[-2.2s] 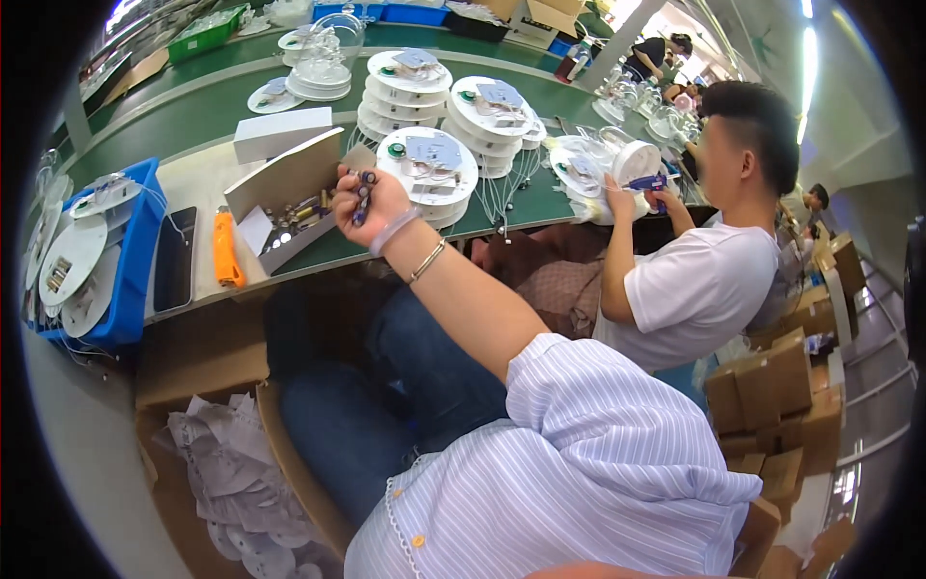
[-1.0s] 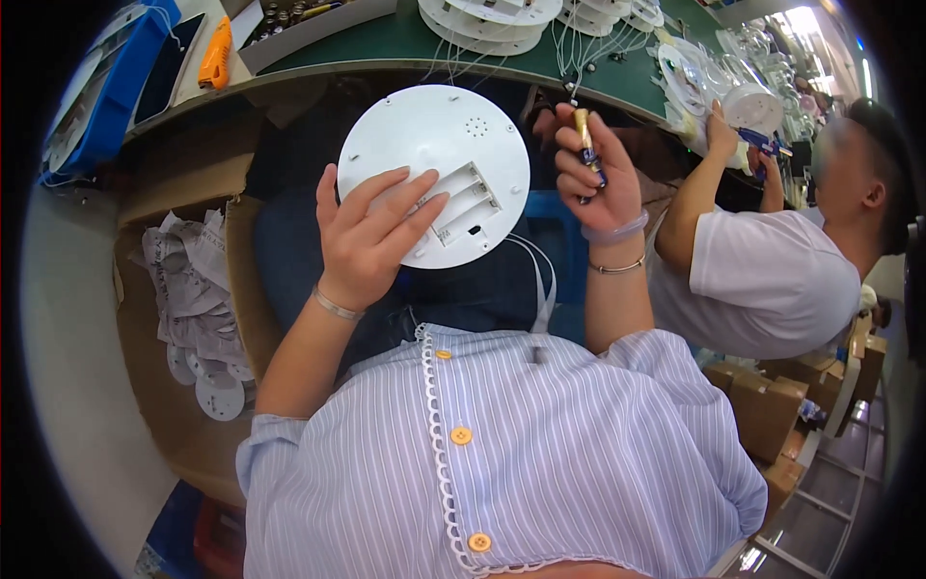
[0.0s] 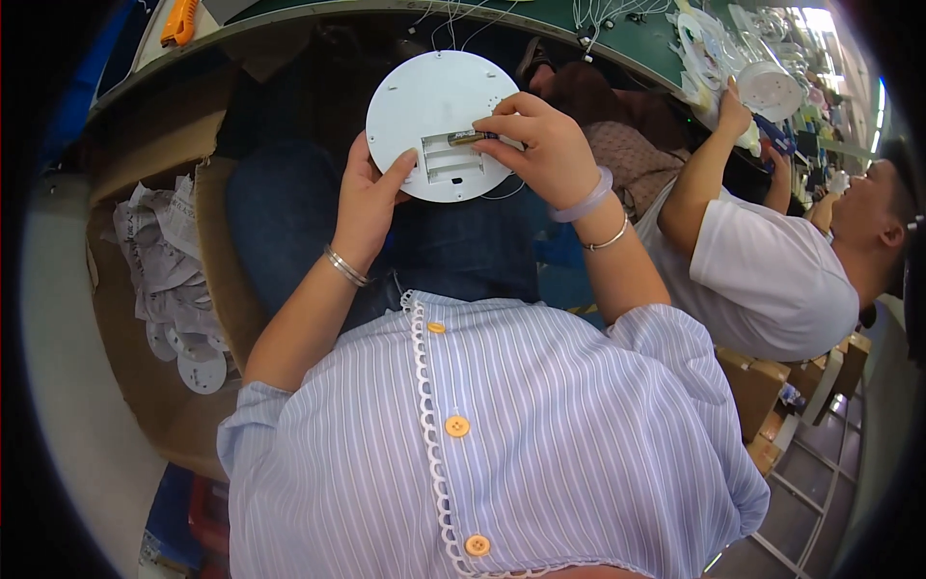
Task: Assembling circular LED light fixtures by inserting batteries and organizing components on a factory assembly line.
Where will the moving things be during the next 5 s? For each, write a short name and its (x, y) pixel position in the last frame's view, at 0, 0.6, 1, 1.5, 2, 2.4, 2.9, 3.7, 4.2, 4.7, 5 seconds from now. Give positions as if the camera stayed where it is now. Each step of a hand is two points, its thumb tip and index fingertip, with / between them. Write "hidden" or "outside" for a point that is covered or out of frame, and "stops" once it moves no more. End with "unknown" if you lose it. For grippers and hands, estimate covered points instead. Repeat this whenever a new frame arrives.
bunch of gold and blue batteries: (472, 138) (459, 141) (462, 139) (463, 136) (467, 149) (443, 156) (451, 150) (445, 151) stops
left hand: (414, 153)/(396, 127) (435, 156)/(412, 130) (431, 153)/(413, 129) (435, 152)/(417, 129) (431, 155)/(413, 128) (429, 151)/(416, 133) (439, 163)/(407, 131) (398, 135)/(399, 131) stops
right hand: (485, 149)/(484, 126) (484, 141)/(499, 127) (480, 119)/(491, 103) (473, 113)/(478, 69) (477, 161)/(474, 140) (456, 169)/(446, 139) (520, 120)/(536, 77) (478, 158)/(464, 131) (478, 188)/(477, 175) (476, 174)/(517, 101) (461, 169)/(520, 92)

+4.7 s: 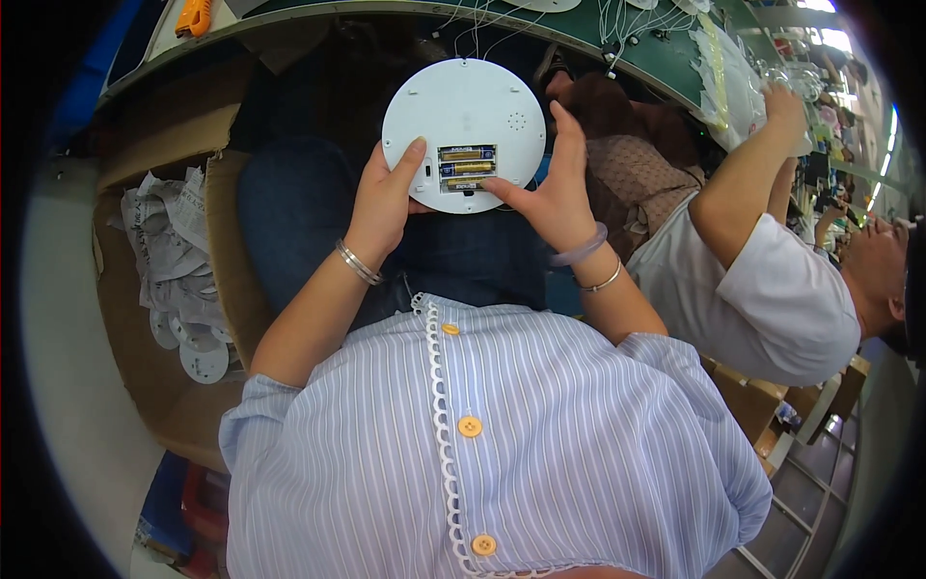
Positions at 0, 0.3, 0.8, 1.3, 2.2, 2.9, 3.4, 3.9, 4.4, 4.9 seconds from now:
white round LED fixture base: (463, 136) (460, 130) (369, 66) (98, 227) (91, 282) (390, 115) (472, 44) outside outside outside
bunch of gold and blue batteries: (466, 166) (463, 163) (365, 107) hidden hidden hidden hidden hidden hidden hidden
left hand: (420, 140)/(420, 133) (419, 140)/(423, 135) (290, 113)/(332, 82) (110, 281)/(162, 137) (113, 300)/(138, 173) (366, 147)/(469, 149) (342, 58)/(390, 42) outside outside (162, 225)/(178, 218)
right hand: (495, 184)/(540, 113) (479, 177)/(542, 103) (480, 194)/(477, 181) (494, 219)/(469, 184) (463, 256)/(424, 202) (478, 91)/(445, 63) (597, 24)/(566, 14) outside outside outside

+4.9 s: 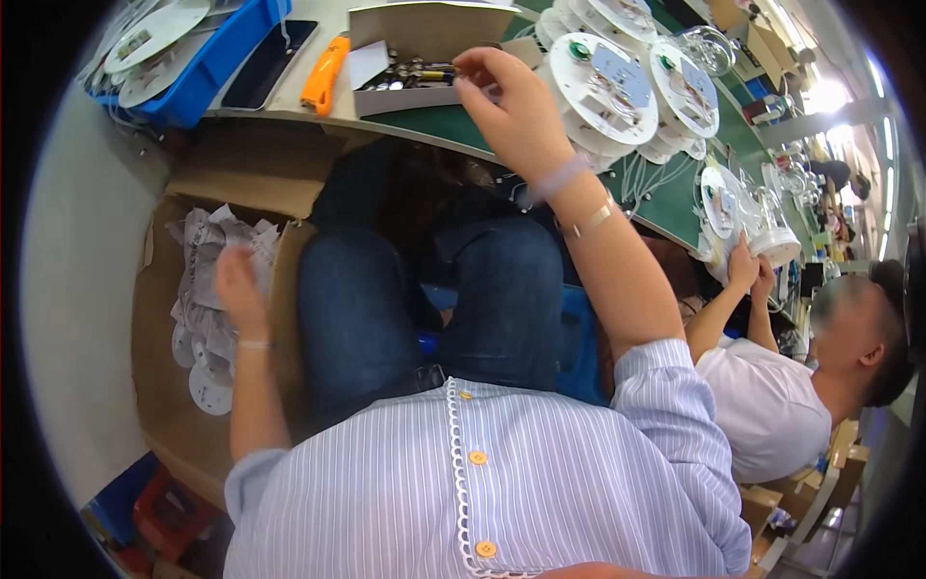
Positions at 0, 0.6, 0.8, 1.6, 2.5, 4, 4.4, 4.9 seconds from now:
white round LED fixture base: hidden hidden hidden (217, 390) (489, 277) (524, 274) stops
bunch of gold and blue batteries: hidden hidden hidden (482, 48) (598, 267) (524, 309) (516, 315) (503, 310)
left hand: (234, 257)/(248, 258) (260, 401)/(266, 402) (273, 382)/(282, 384) (199, 391)/(199, 404) (424, 261)/(449, 269) (490, 285)/(497, 277) (487, 287)/(497, 283) (472, 271)/(492, 284)
right hand: (470, 83)/(472, 63) (426, 42)/(449, 49) (447, 37)/(453, 38) (475, 26)/(476, 36) (598, 238)/(580, 243) (513, 320)/(529, 302) (527, 324)/(533, 311) (509, 320)/(523, 313)

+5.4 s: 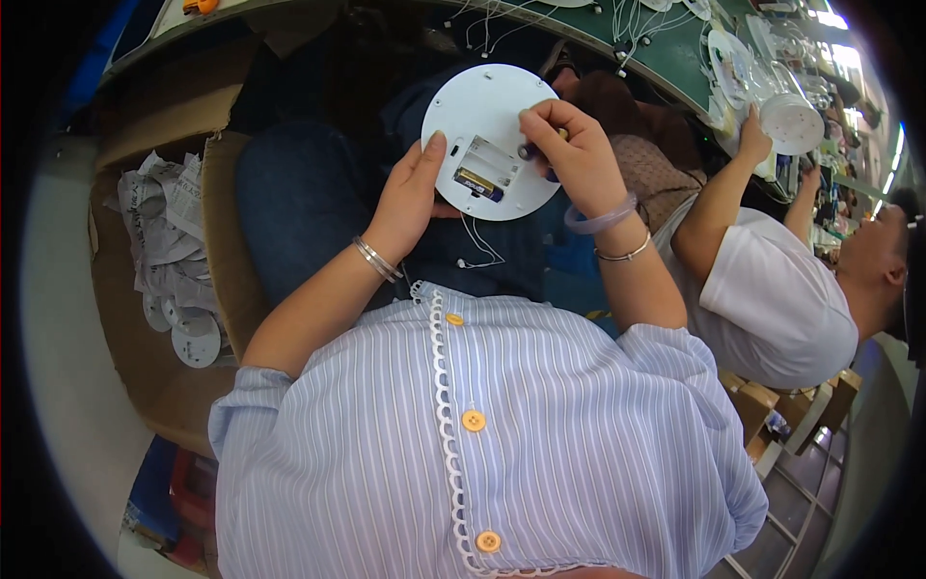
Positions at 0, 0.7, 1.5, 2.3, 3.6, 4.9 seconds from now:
white round LED fixture base: (493, 140) (475, 138) stops
bunch of gold and blue batteries: (483, 179) (447, 176) (497, 152) (479, 158) (452, 168) (442, 157)
left hand: (433, 134)/(459, 142) (426, 141)/(432, 139) (458, 184)/(439, 136) (451, 189)/(439, 126) (456, 139)/(439, 121) (431, 126)/(439, 125)
right hand: (522, 126)/(522, 137) (501, 185)/(505, 154) (496, 170)/(495, 145) (478, 152)/(474, 137) (492, 136)/(489, 111) (457, 173)/(459, 148)

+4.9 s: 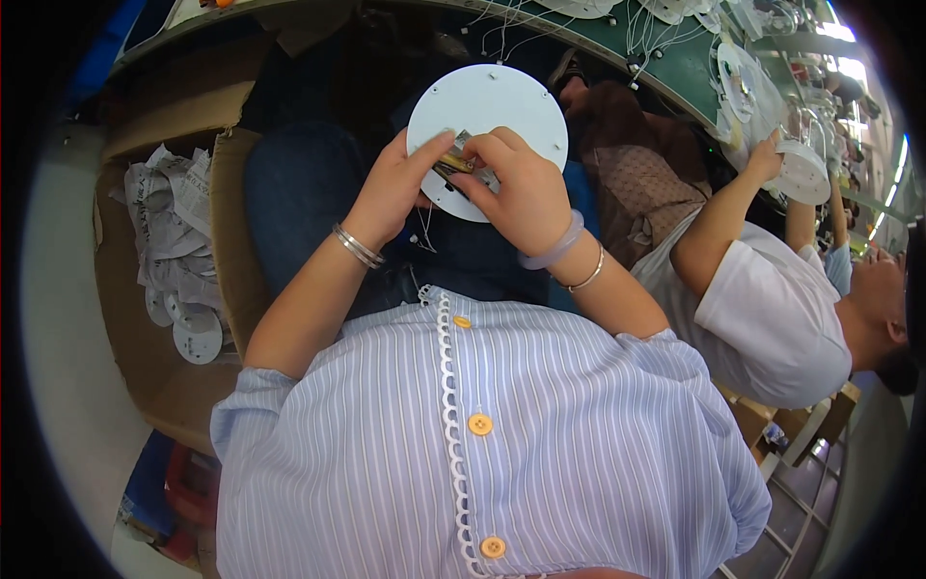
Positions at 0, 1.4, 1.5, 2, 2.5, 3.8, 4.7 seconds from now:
bunch of gold and blue batteries: (453, 164) (469, 182) (469, 179) (465, 176) (478, 175) (500, 165) (494, 169)
left hand: (443, 133)/(449, 132) (472, 164)/(457, 136) (472, 164)/(456, 137) (466, 161)/(452, 133) (459, 154)/(458, 142) (482, 184)/(463, 137) (473, 174)/(473, 147)
right hand: (467, 180)/(470, 155) (515, 145)/(533, 91) (506, 146)/(532, 90) (494, 141)/(510, 99) (518, 175)/(522, 150) (544, 156)/(581, 105) (525, 164)/(527, 148)

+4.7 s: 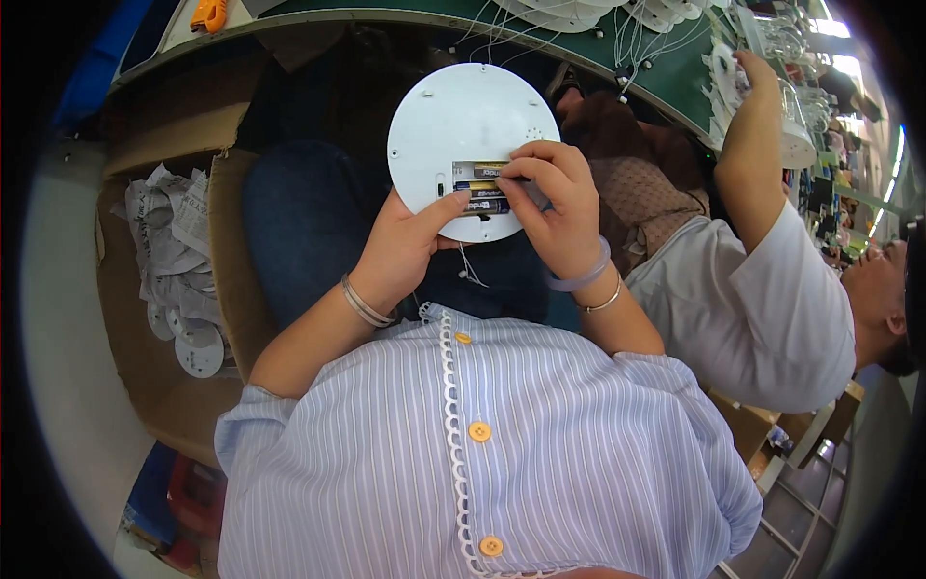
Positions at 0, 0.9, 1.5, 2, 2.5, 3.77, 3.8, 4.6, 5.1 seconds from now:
white round LED fixture base: (473, 151) (446, 133) (215, 84) (85, 205) (112, 387) (414, 142) (419, 142) (536, 50) outside
bunch of gold and blue batteries: (485, 188) (455, 175) (243, 143) (109, 257) (166, 401) hidden hidden hidden hidden
left hand: (463, 194)/(464, 166) (439, 193)/(442, 163) (215, 208)/(205, 142) (114, 308)/(100, 228) (189, 428)/(125, 450) (357, 154)/(489, 177) (368, 149)/(499, 179) (409, 26)/(446, 22) outside
right hand: (515, 182)/(517, 167) (481, 154)/(515, 103) (335, 276)/(312, 227) (389, 256)/(375, 247) (426, 271)/(402, 259) (513, 98)/(477, 54) (510, 97)/(478, 62) (667, 62)/(627, 49) (723, 59)/(718, 51)

